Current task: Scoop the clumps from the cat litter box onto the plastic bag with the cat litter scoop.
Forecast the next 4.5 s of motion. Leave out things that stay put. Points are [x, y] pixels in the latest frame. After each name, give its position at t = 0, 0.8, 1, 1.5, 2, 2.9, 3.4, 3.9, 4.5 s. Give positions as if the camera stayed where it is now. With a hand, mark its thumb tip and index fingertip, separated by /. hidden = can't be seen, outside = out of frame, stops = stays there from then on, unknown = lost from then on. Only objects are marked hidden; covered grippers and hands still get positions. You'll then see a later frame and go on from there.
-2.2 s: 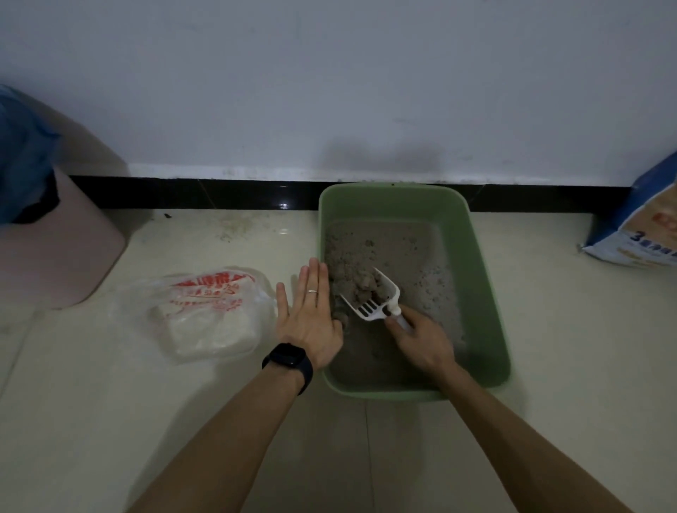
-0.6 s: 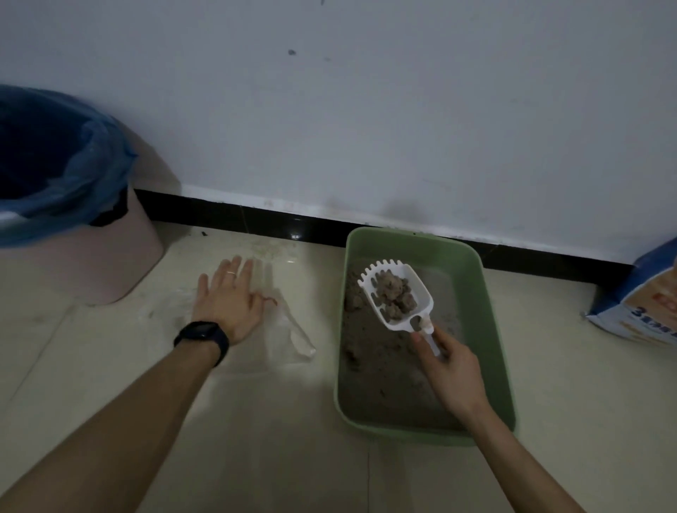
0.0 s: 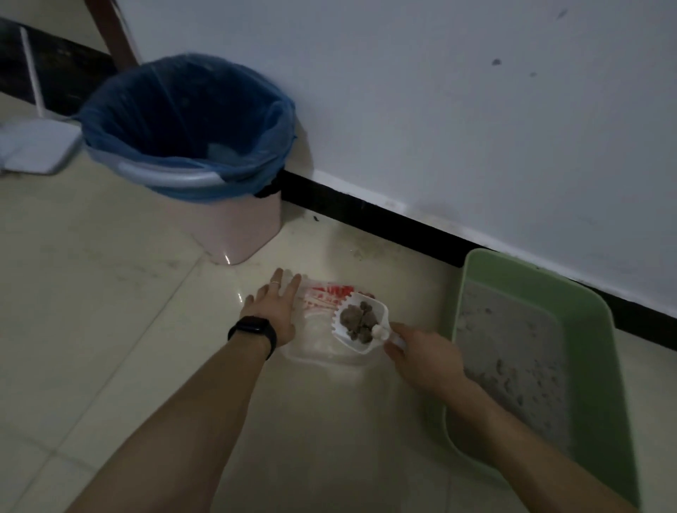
white slotted cat litter scoop: [366, 326] [365, 317] [365, 315] [370, 336] [366, 328] [358, 314] [434, 289] [598, 414] [512, 385]
left hand: [288, 325]/[295, 272] [265, 328]/[291, 277] [266, 329]/[299, 278] [262, 329]/[299, 277] [320, 322]/[327, 277] [341, 327]/[339, 276] [341, 299]/[342, 255] [469, 325]/[456, 292] [460, 348]/[461, 305]
right hand: [385, 338]/[385, 329] [401, 339]/[389, 322] [396, 335]/[389, 317] [400, 347]/[391, 334] [419, 380]/[401, 354] [404, 351]/[383, 338] [463, 328]/[450, 304] [617, 426]/[610, 453] [533, 403]/[525, 412]

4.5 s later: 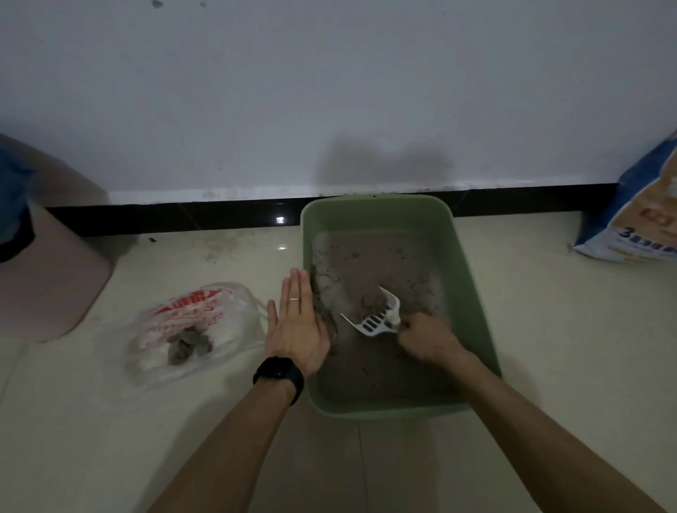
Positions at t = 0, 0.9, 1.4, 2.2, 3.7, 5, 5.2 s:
white slotted cat litter scoop: [380, 319] [385, 303] [391, 301] [205, 320] [361, 362] [336, 264] [333, 261]
left hand: [314, 311]/[296, 270] [316, 313]/[297, 271] [314, 312]/[300, 272] [139, 370]/[118, 325] [294, 324]/[292, 286] [304, 313]/[293, 276] [302, 313]/[291, 276]
right hand: [400, 327]/[398, 338] [408, 333]/[400, 321] [413, 333]/[404, 321] [238, 327]/[225, 312] [379, 363]/[397, 387] [337, 270]/[338, 286] [336, 282]/[328, 291]

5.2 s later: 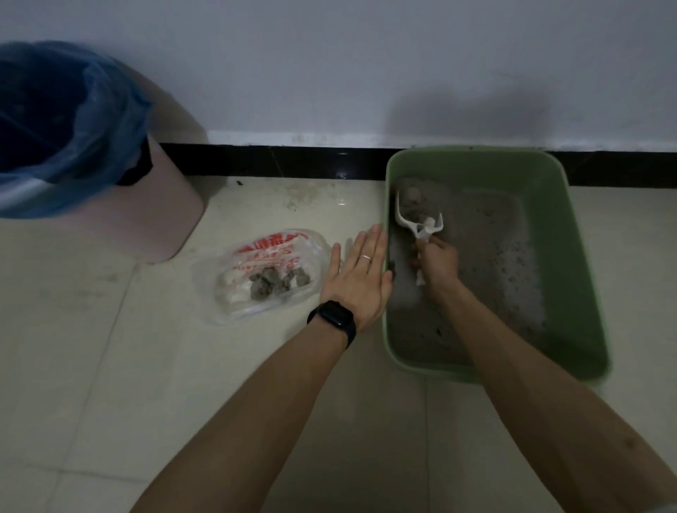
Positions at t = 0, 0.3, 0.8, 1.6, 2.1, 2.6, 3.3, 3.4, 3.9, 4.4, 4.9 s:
white slotted cat litter scoop: [420, 220] [447, 226] [478, 246] [432, 229] [288, 254] [275, 258] [357, 204] [403, 214] [550, 311] [544, 326] [437, 321]
left hand: [386, 268]/[378, 229] [387, 268]/[379, 229] [392, 268]/[383, 228] [291, 252]/[281, 208] [227, 301]/[203, 254] [233, 309]/[203, 256] [247, 281]/[237, 230] [276, 267]/[266, 218] [392, 276]/[387, 234] stops
right hand: [419, 242]/[410, 250] [448, 265]/[440, 272] [482, 290]/[479, 272] [451, 274]/[441, 255] [317, 278]/[308, 258] [326, 287]/[305, 264] [387, 249]/[374, 230] [438, 266]/[423, 247] [599, 331]/[581, 309] [576, 316]/[599, 328] [478, 323]/[454, 314]

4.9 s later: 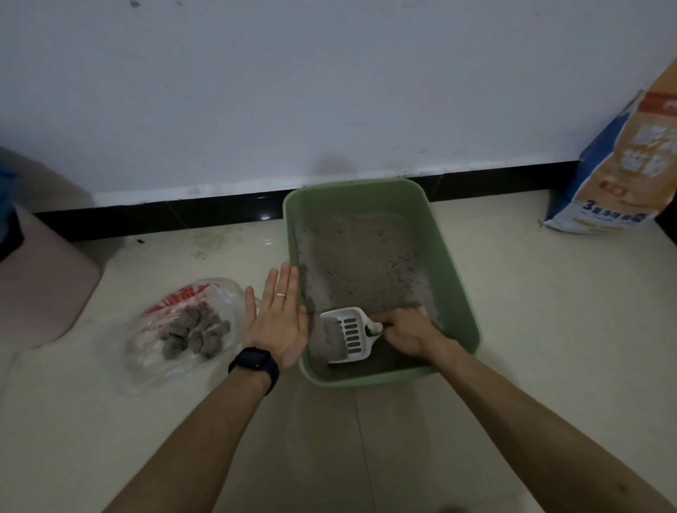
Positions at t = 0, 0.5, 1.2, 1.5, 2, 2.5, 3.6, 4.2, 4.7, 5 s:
white slotted cat litter scoop: [351, 334] [354, 290] [372, 282] [342, 264] [191, 304] [180, 303] [414, 287] [382, 235] [384, 243] [382, 248]
left hand: [300, 300]/[288, 264] [299, 301]/[286, 265] [301, 297]/[288, 263] [242, 288]/[233, 255] [138, 369]/[108, 326] [144, 352]/[117, 310] [324, 295]/[292, 249] [324, 304]/[302, 248] [318, 295]/[289, 249] [315, 304]/[288, 256]
right hand: [384, 327]/[365, 325] [391, 303]/[377, 291] [401, 301]/[394, 291] [377, 288]/[362, 290] [234, 316]/[214, 297] [225, 313]/[200, 293] [427, 297]/[431, 309] [386, 253]/[387, 250] [395, 275]/[396, 266] [398, 285]/[399, 274]

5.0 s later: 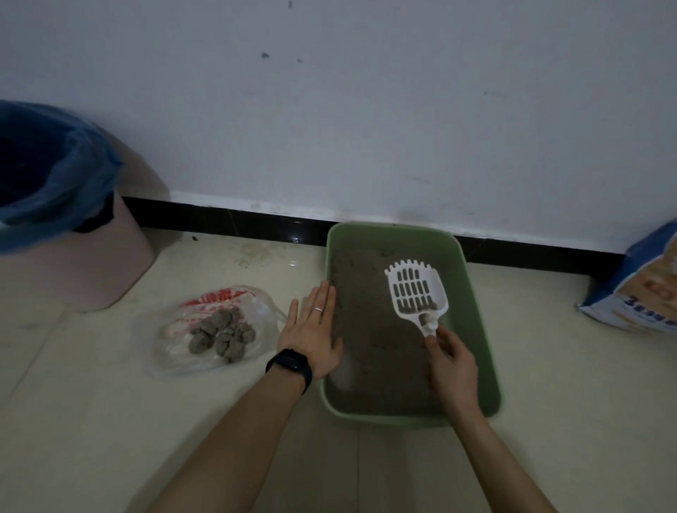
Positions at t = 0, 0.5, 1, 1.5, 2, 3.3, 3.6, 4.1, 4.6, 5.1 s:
white slotted cat litter scoop: [418, 296] [401, 293] [240, 301] [224, 308] [359, 283] [397, 278] [400, 298] [389, 287] [237, 314] [250, 293]
left hand: [343, 334]/[329, 283] [309, 319]/[301, 279] [174, 353]/[159, 302] [174, 362]/[154, 305] [256, 301]/[242, 267] [343, 318]/[319, 271] [345, 326]/[324, 274] [292, 312]/[282, 270] [173, 360]/[158, 306] [181, 344]/[172, 294]
right hand: [427, 335]/[429, 324] [420, 334]/[420, 320] [273, 331]/[262, 315] [275, 343]/[252, 317] [381, 313]/[381, 306] [409, 313]/[405, 305] [415, 334]/[412, 324] [407, 329]/[410, 312] [274, 342]/[257, 328] [283, 319]/[278, 307]

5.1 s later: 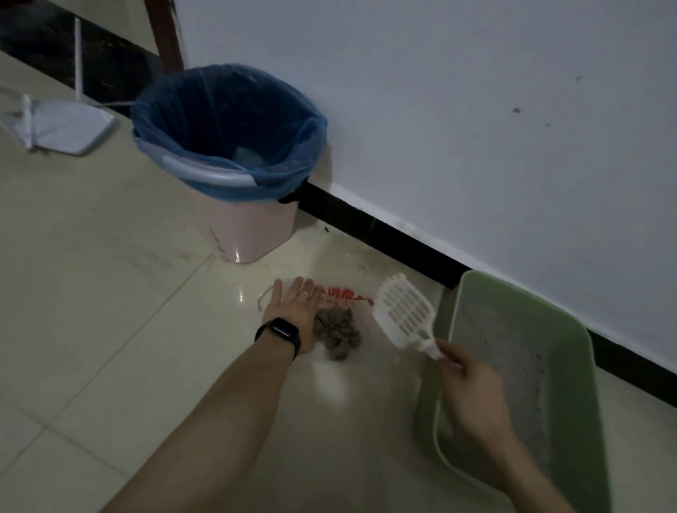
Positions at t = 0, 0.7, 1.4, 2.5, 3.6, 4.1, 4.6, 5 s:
white slotted cat litter scoop: [406, 315] [594, 464] [479, 410] [543, 462] [500, 341] [544, 385] [547, 389] [550, 398]
left hand: [311, 328]/[318, 280] [455, 374]/[454, 334] [453, 377]/[456, 334] [453, 377]/[459, 334] [445, 383]/[460, 334] [450, 386]/[460, 335] [449, 384]/[459, 335] [445, 373]/[460, 329]
right hand: [435, 355]/[429, 339] [634, 481]/[637, 484] [505, 434]/[496, 442] [569, 478]/[567, 505] [501, 376]/[485, 384] [547, 429]/[532, 439] [559, 439]/[542, 449] [561, 447]/[544, 457]

